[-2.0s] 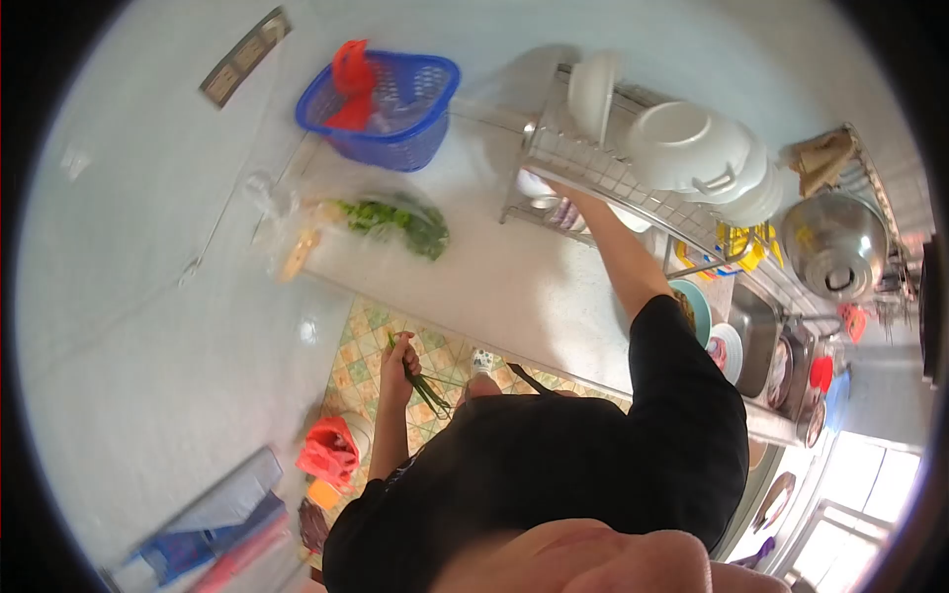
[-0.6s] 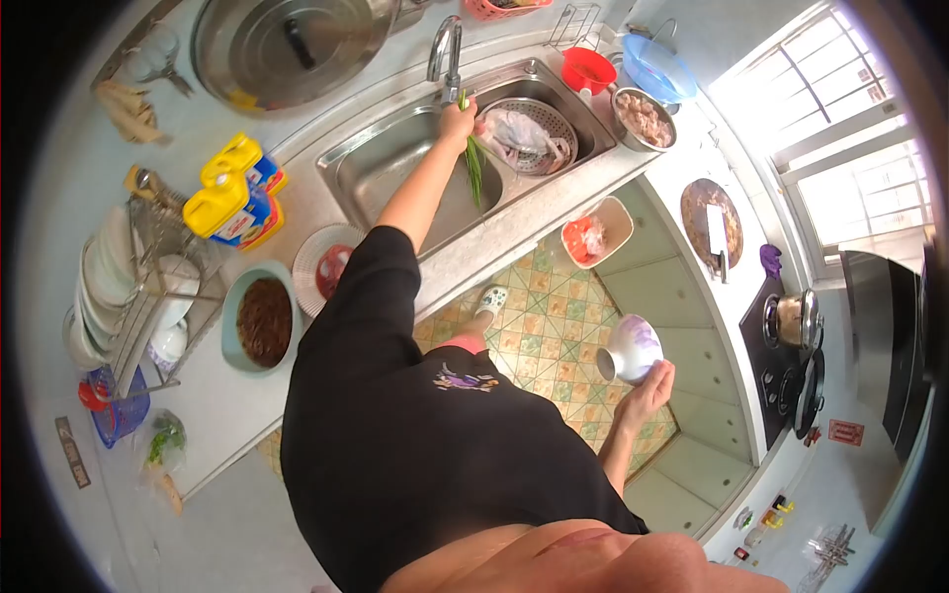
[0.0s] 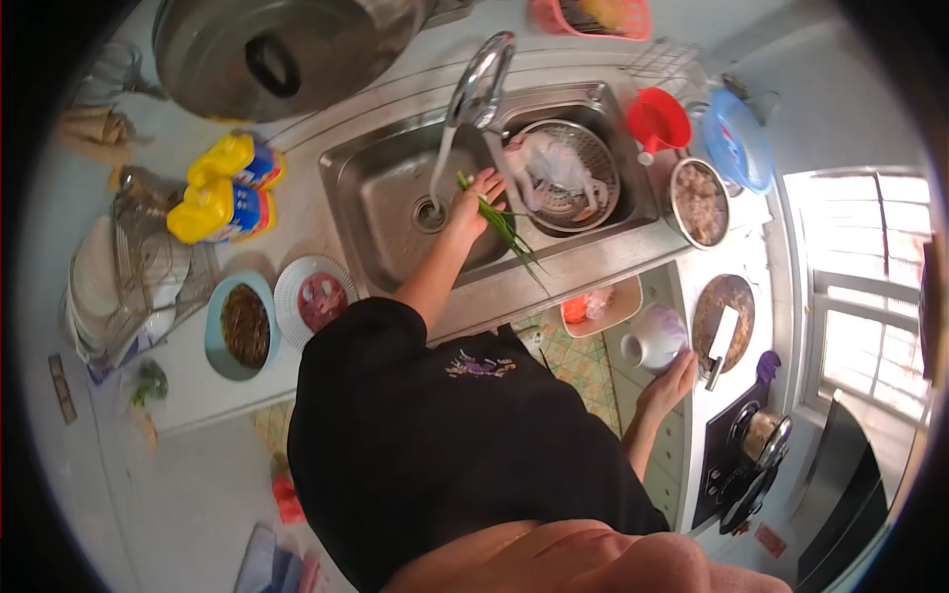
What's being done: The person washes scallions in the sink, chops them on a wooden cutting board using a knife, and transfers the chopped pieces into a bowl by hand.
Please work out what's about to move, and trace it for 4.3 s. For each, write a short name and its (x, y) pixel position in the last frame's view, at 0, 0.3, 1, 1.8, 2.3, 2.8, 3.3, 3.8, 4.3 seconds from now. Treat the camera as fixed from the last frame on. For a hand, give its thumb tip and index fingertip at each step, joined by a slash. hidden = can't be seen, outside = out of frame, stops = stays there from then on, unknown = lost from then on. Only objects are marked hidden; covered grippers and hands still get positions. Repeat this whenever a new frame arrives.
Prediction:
bunch of green scallions: (497, 221) (467, 216) (499, 195) (555, 184) (741, 312) (738, 328) stops
small white bowl with purple pattern: (657, 338) (652, 299) (663, 320) (752, 389) stops
steel cleaver: hidden hidden hidden (724, 340) (724, 340) (736, 371) (739, 374) (742, 367) (744, 359)
chrome faucet lever: (485, 122) (485, 122) (485, 122) (593, 173) (747, 263) hidden hidden hidden hidden
left hand: (482, 171)/(492, 166) (429, 187)/(433, 183) (472, 157)/(476, 160) (566, 197)/(549, 180) (740, 319)/(741, 307) (740, 346)/(749, 339) (735, 347)/(739, 343) stops
right hand: (692, 353)/(674, 359) (694, 307)/(676, 317) (690, 330)/(679, 345) (745, 388)/(743, 394) (733, 380)/(738, 383) (720, 391)/(722, 392) (728, 387)/(727, 390) (730, 380)/(731, 383) (731, 374)/(732, 377)

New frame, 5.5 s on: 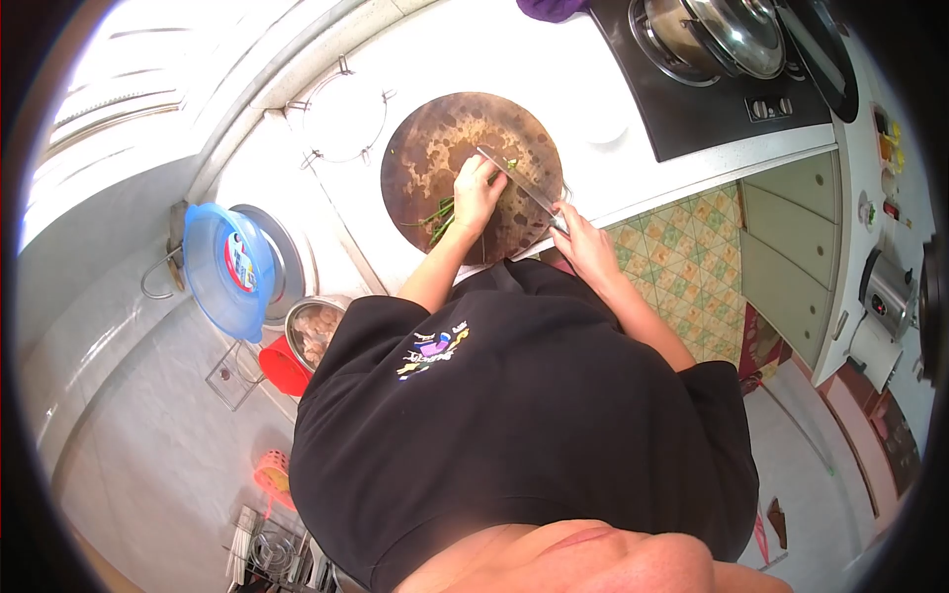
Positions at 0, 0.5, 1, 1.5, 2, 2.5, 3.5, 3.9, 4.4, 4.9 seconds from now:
left hand: (504, 176)/(500, 168) (500, 176)/(498, 165) (500, 175)/(497, 165) (499, 180)/(497, 166) (495, 178)/(493, 167) (495, 179)/(496, 168) (493, 180)/(491, 169) (494, 187)/(492, 179) (485, 184)/(484, 179) (484, 183)/(482, 177)

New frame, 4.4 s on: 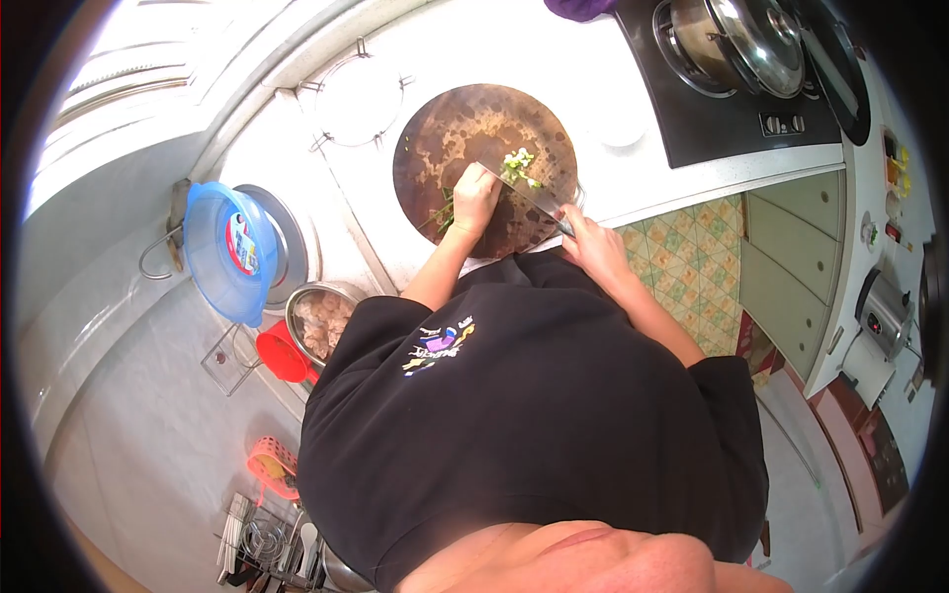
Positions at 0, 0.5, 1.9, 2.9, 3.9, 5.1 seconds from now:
bunch of green scallions: (451, 206) (453, 206) (509, 169) (503, 173) (457, 202) (457, 228)
steel cleaver: (526, 190) (526, 192) (517, 180) (506, 185) (507, 175) (517, 199)
left hand: (501, 179)/(500, 173) (499, 177)/(498, 171) (502, 182)/(501, 176) (496, 179)/(496, 172) (419, 182)/(417, 174) (518, 177)/(516, 171)

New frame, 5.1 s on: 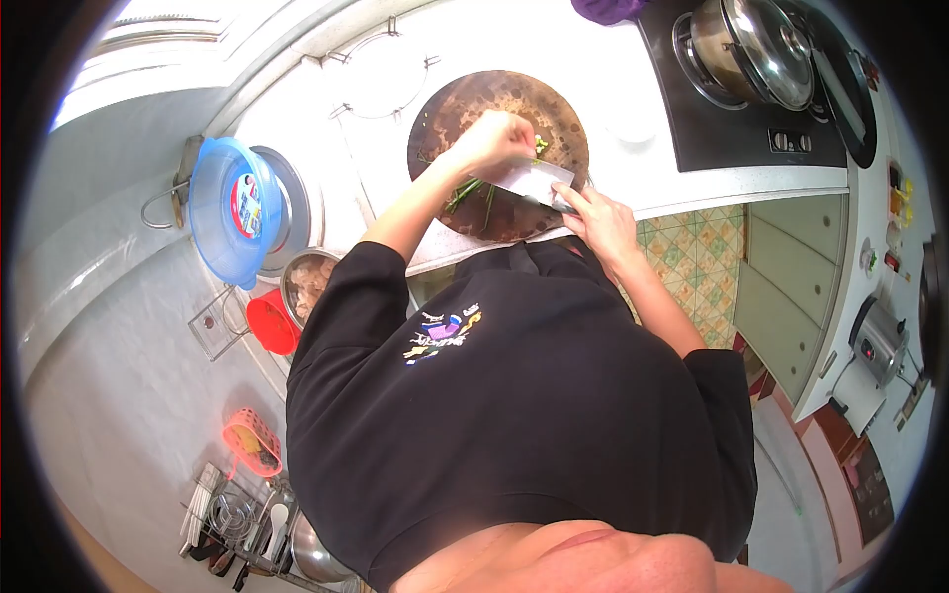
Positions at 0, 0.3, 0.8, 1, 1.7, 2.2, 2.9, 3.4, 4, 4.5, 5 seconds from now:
bunch of green scallions: (474, 187) (474, 187) (474, 187) (462, 181) (464, 183) (475, 179) (485, 166) (488, 170) (488, 170) (504, 181) (502, 174)
steel cleaver: (529, 179) (522, 175) (557, 179) (531, 179) (492, 194) (487, 199) (489, 196) (531, 171) (568, 149) (590, 162) (567, 168)
left hand: (532, 158)/(531, 153) (522, 140)/(524, 136) (458, 170)/(448, 145) (466, 206)/(451, 175) (469, 201)/(457, 191) (483, 206)/(464, 190) (471, 194)/(466, 194) (452, 225)/(449, 220) (481, 261)/(469, 259) (501, 194)/(493, 172) (511, 182)/(498, 160)
right hand: (569, 220)/(558, 189) (570, 220)/(561, 189) (588, 229)/(590, 201) (567, 236)/(568, 215) (530, 241)/(532, 223) (523, 240)/(527, 219) (525, 236)/(532, 218) (573, 216)/(568, 199) (610, 204)/(604, 183) (619, 218)/(620, 213) (590, 221)/(596, 207)

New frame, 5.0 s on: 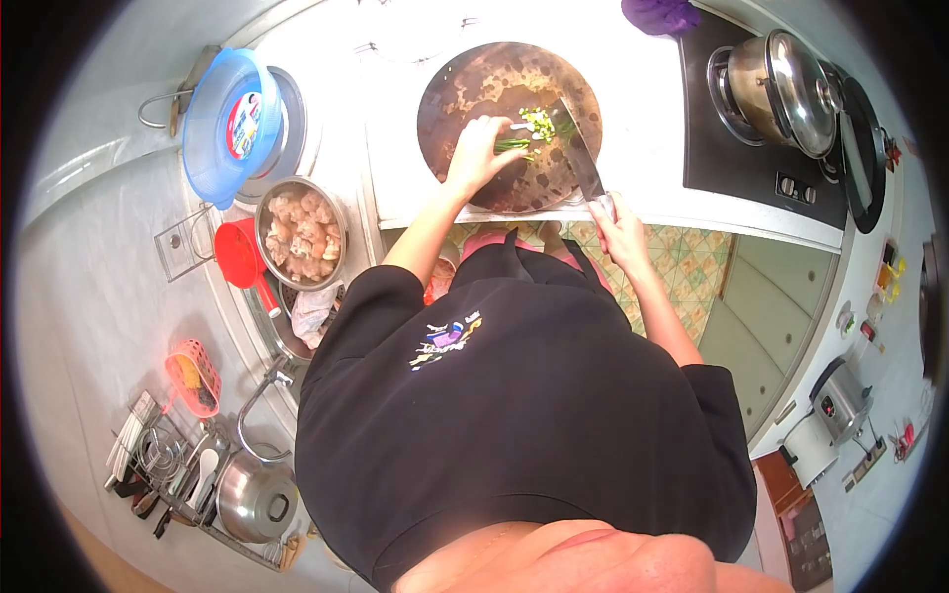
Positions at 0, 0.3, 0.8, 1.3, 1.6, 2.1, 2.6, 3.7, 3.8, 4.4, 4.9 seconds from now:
bunch of green scallions: (513, 142) (523, 143) (522, 143) (527, 145) (527, 139) stops
steel cleaver: (580, 151) (553, 158) (541, 161) (547, 167) (544, 155) (546, 157) (544, 159) (555, 157) stops
left hand: (520, 152)/(512, 127) (519, 134)/(513, 131) (513, 136)/(512, 129) (515, 140)/(514, 135) (516, 135)/(516, 129) stops
right hand: (592, 207)/(599, 197) (575, 213)/(585, 198) (569, 212)/(579, 195) (574, 215)/(584, 197) (571, 206)/(579, 191) (574, 206)/(583, 192) (577, 206)/(587, 193) (581, 204)/(592, 193) (583, 205)/(593, 193) stops

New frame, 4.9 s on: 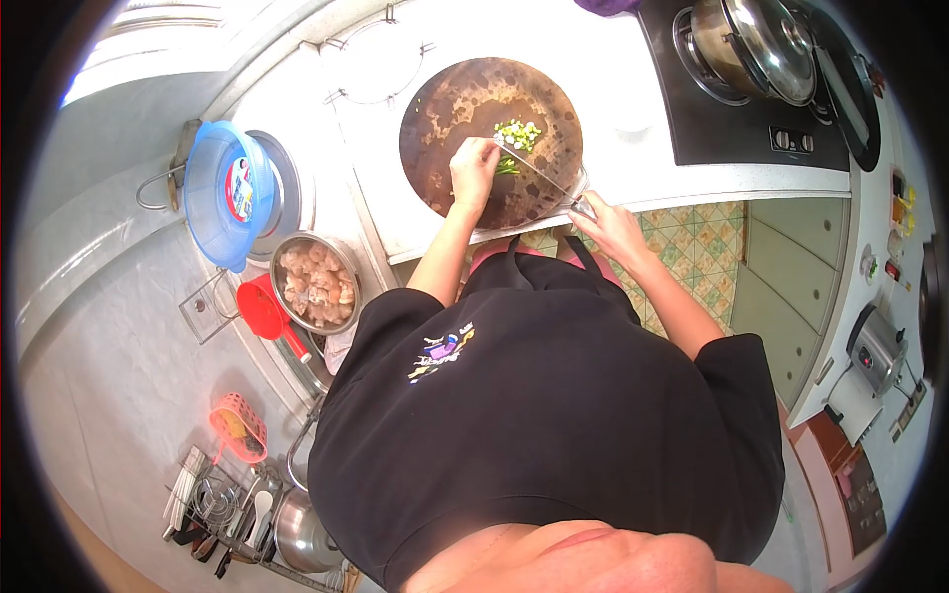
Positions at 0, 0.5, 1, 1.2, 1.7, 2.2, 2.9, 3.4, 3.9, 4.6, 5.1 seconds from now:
steel cleaver: (534, 170) (527, 165) (527, 137) (520, 138) (521, 155) (512, 170) (512, 173) (510, 172) (509, 175) (499, 174) (495, 174)
left hand: (498, 149)/(494, 146) (497, 149)/(493, 146) (508, 139)/(505, 133) (504, 139)/(501, 133) (500, 168)/(494, 162) (498, 168)/(494, 158) (494, 165)/(491, 160) (492, 165)/(489, 161) (493, 165)/(489, 162) (489, 173)/(486, 170) (487, 175)/(485, 168)
right hand: (574, 216)/(583, 200) (565, 207)/(574, 191) (556, 188)/(568, 180) (549, 186)/(564, 178) (554, 202)/(567, 190) (552, 210)/(564, 192) (551, 208)/(566, 193) (548, 208)/(564, 198) (548, 212)/(564, 201) (542, 211)/(558, 197) (537, 208)/(552, 196)

